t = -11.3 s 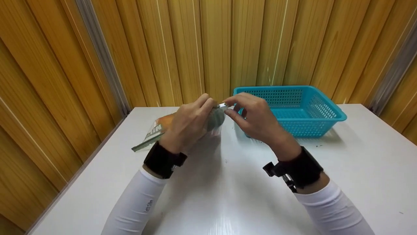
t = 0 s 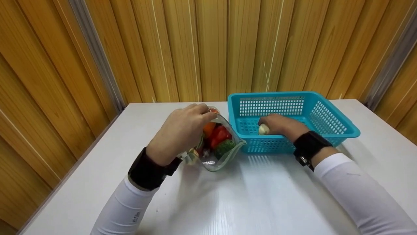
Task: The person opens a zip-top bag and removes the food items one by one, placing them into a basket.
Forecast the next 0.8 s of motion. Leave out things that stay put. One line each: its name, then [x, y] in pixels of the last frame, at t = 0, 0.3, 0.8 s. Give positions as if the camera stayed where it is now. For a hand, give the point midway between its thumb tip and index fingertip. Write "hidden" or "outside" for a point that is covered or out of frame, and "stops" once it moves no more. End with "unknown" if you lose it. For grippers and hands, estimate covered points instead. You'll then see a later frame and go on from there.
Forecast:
right hand: [264, 133] [263, 133] [254, 118]

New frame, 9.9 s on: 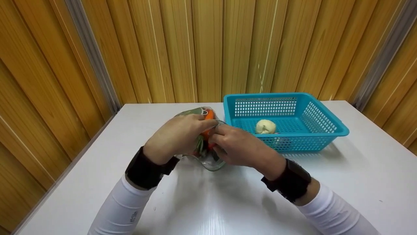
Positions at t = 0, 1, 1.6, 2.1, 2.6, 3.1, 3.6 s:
dark green avocado: hidden hidden hidden hidden [217, 155] [229, 139] [243, 118]
right hand: [215, 149] [216, 158] [221, 163] [220, 160] [215, 159] [226, 146] [240, 124]

